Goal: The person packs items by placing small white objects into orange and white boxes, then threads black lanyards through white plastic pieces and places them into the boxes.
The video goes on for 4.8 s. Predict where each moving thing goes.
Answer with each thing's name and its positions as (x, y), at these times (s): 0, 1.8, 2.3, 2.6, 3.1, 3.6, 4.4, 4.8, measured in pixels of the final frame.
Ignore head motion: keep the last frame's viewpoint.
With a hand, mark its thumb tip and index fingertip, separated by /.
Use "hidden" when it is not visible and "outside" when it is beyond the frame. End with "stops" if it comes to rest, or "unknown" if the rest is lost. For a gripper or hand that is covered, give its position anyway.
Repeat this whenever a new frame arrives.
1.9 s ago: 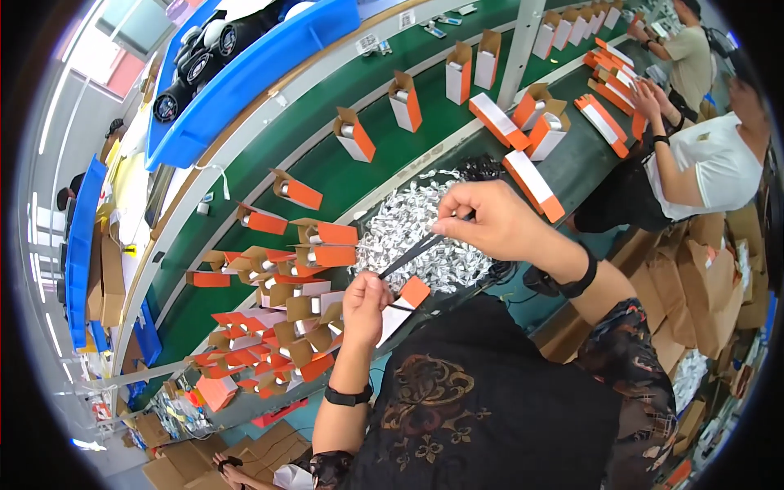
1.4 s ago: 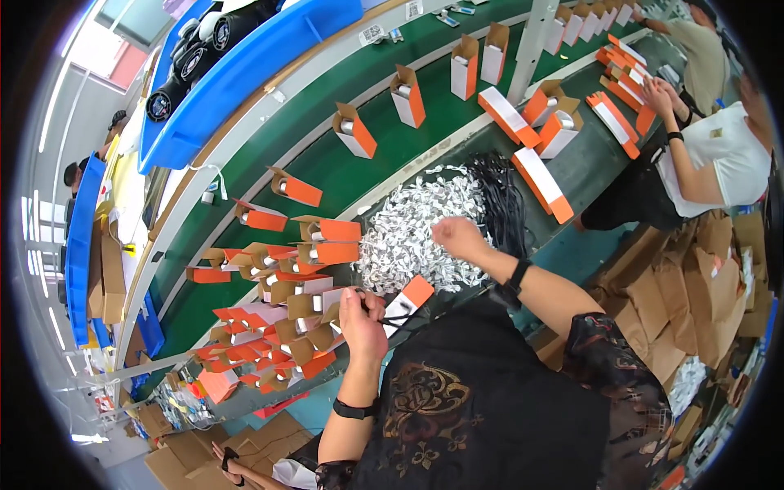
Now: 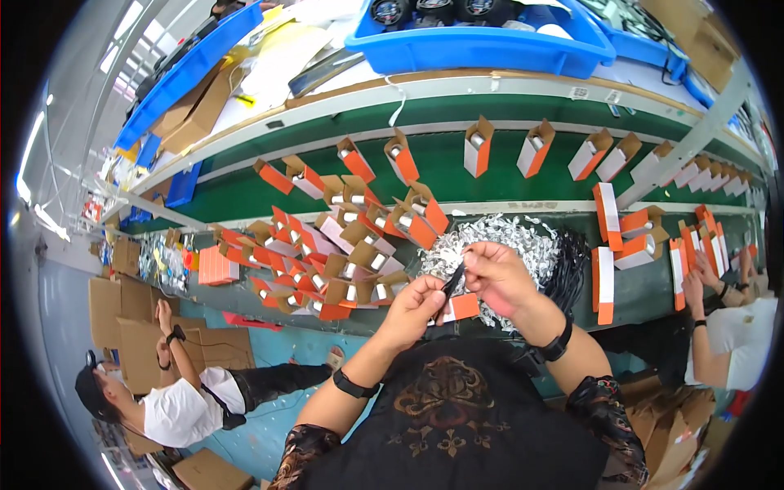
black lanyard: (450, 288) (261, 258) (272, 243) hidden hidden hidden hidden hidden
small white bundled piece: (454, 258) (256, 245) (268, 238) (304, 172) hidden hidden hidden hidden
left hand: (439, 292)/(439, 288) (263, 243)/(266, 239) (246, 234)/(276, 217) (262, 233)/(284, 226) (270, 251)/(278, 247) (262, 262)/(269, 259) (333, 283)/(342, 288) (388, 288)/(397, 294)
right hand: (468, 263)/(463, 258) (251, 252)/(256, 238) (280, 240)/(271, 232) (303, 176)/(302, 169) (339, 162)/(343, 160) (323, 178)/(327, 173) (551, 306)/(556, 304) (534, 304)/(547, 292)

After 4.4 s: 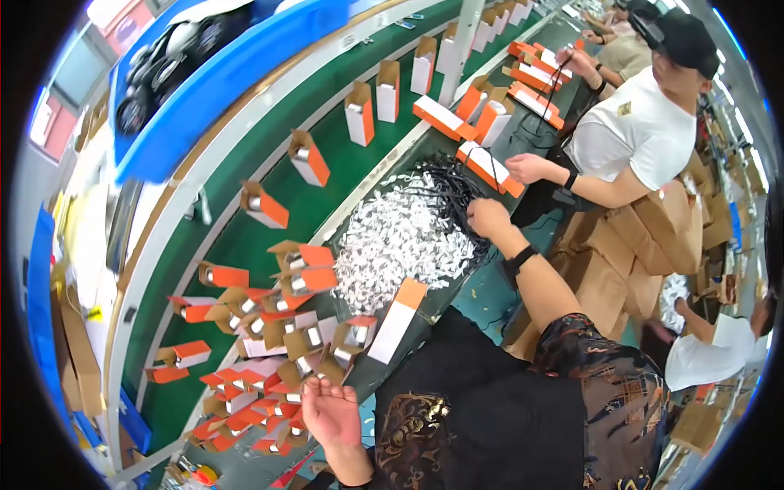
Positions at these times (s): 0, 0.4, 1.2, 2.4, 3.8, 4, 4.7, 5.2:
black lanyard: hidden (446, 218) hidden (363, 347) (292, 374) (294, 382) (298, 405) (248, 429)
small white bundled piece: hidden hidden hidden hidden (273, 361) (285, 433) (285, 392) (243, 427)
left hand: (303, 389)/(312, 385) (343, 349)/(354, 346) (471, 260)/(410, 180) (347, 355)/(362, 348) (288, 385)/(294, 381) (277, 402)/(288, 392) (290, 406)/(288, 398) (284, 432)/(242, 446)
right hand: (469, 222)/(471, 217) (454, 234)/(453, 216) (426, 224)/(426, 213) (399, 251)/(400, 246) (296, 359)/(288, 361) (280, 416)/(283, 416) (311, 408)/(304, 404) (245, 425)/(235, 422)

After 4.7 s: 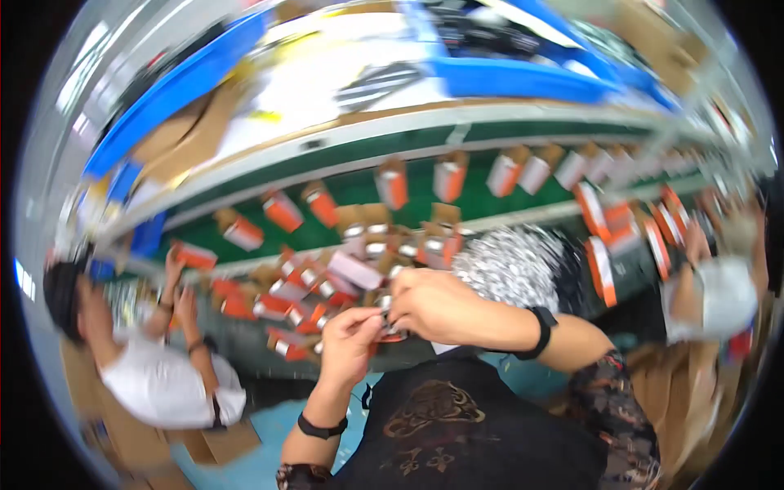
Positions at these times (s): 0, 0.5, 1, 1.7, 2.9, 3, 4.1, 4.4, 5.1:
black lanyard: (387, 322) (313, 311) hidden hidden hidden hidden hidden hidden hidden
small white bundled piece: (387, 304) (310, 306) hidden hidden hidden hidden hidden hidden hidden
black lanyard: hidden hidden hidden hidden hidden hidden (632, 205) (610, 213) (570, 230)
left hand: (376, 319)/(379, 312) (353, 333)/(299, 318) (316, 369)/(299, 351) (284, 362)/(275, 351) (385, 357)/(382, 339) (422, 358)/(419, 339) (555, 270)/(563, 241) (589, 223)/(587, 213) (555, 234)/(557, 239)
right hand: (402, 330)/(398, 323) (316, 306)/(306, 297) (309, 186)/(312, 185) (308, 193)/(312, 192) (508, 281)/(511, 277) (523, 296)/(527, 293) (622, 211)/(625, 209) (614, 222)/(615, 216) (609, 218)/(601, 234)

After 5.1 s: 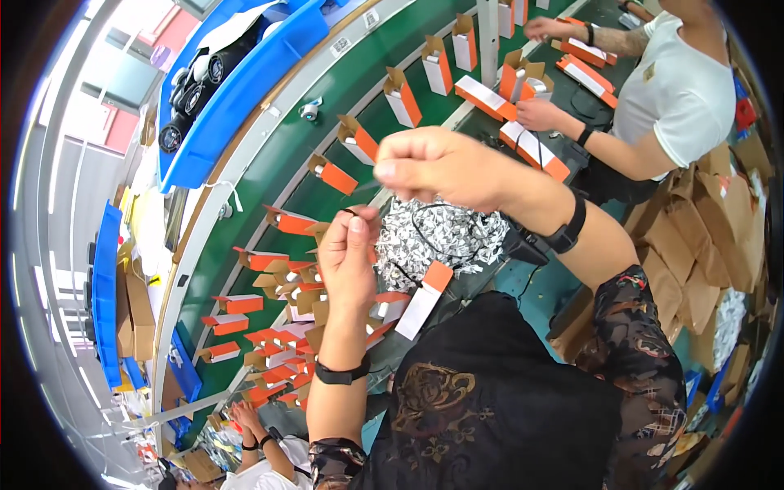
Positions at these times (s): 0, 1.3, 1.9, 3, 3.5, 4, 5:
black lanyard: (355, 213) (334, 304) (363, 288) (357, 313) (252, 375) (246, 365) hidden
small white bundled piece: hidden hidden (358, 274) (342, 337) (253, 380) (244, 363) hidden
left hand: (355, 221)/(372, 216) (331, 320)/(320, 306) (349, 292)/(351, 287) (375, 343)/(384, 337) (267, 383)/(267, 379) (251, 370)/(247, 357) (244, 283)/(238, 277)
right hand: (379, 169)/(394, 189) (442, 227)/(445, 223) (374, 293)/(351, 269) (349, 337)/(343, 336) (247, 384)/(247, 384) (251, 368)/(241, 361) (404, 313)/(401, 301)

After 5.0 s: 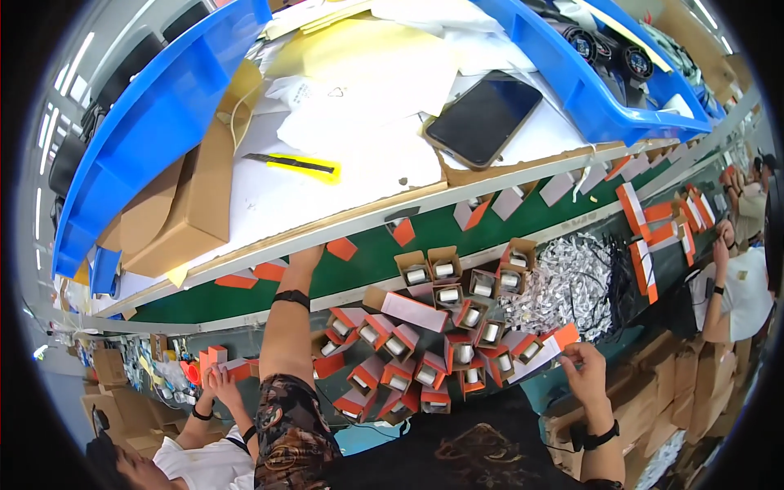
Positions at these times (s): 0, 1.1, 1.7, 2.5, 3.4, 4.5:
black lanyard: (576, 292) (576, 292) (565, 284) (601, 286) (653, 300) hidden
left hand: (326, 233)/(323, 221) (304, 253)/(309, 237) (347, 338)/(343, 316) (588, 320)/(591, 306) (669, 284)/(665, 294) (606, 383)/(598, 360)
right hand: (564, 362)/(569, 351) (578, 360)/(579, 353) (553, 311)/(556, 309) (592, 288)/(589, 294) (638, 300)/(618, 304) (613, 365)/(607, 362)

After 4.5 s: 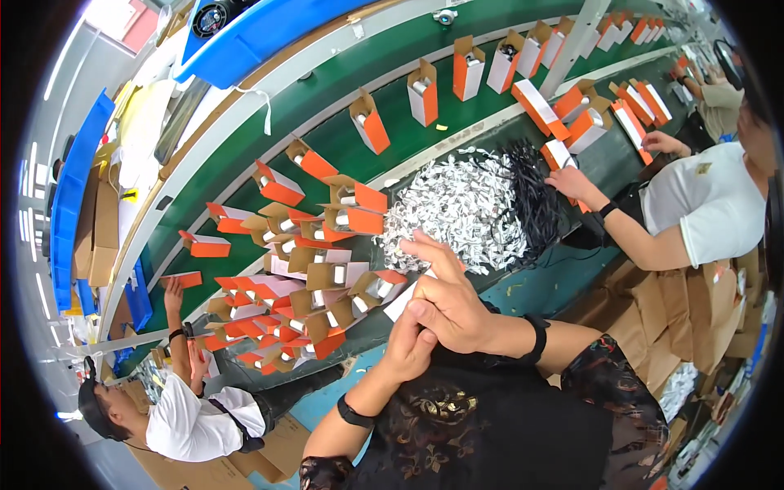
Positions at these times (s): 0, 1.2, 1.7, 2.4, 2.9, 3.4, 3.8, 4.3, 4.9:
black lanyard: hidden (385, 284) (423, 266) (285, 351) (196, 328) hidden hidden hidden hidden
small white bundled piece: hidden (417, 238) (419, 269) (291, 336) (214, 322) hidden hidden hidden hidden
left hand: (435, 331)/(435, 299) (380, 289)/(395, 295) (410, 282)/(422, 287) (300, 339)/(291, 312) (219, 313)/(207, 305) (216, 230)/(212, 232) (216, 232)/(211, 228) (218, 235)/(216, 234) (177, 247)/(185, 246)
right hand: (412, 307)/(422, 303) (417, 247)/(411, 236) (419, 272)/(418, 276) (304, 329)/(301, 326) (243, 320)/(242, 313) (383, 328)/(385, 322) (398, 335)/(403, 325) (384, 339)/(388, 327) (475, 285)/(480, 278)

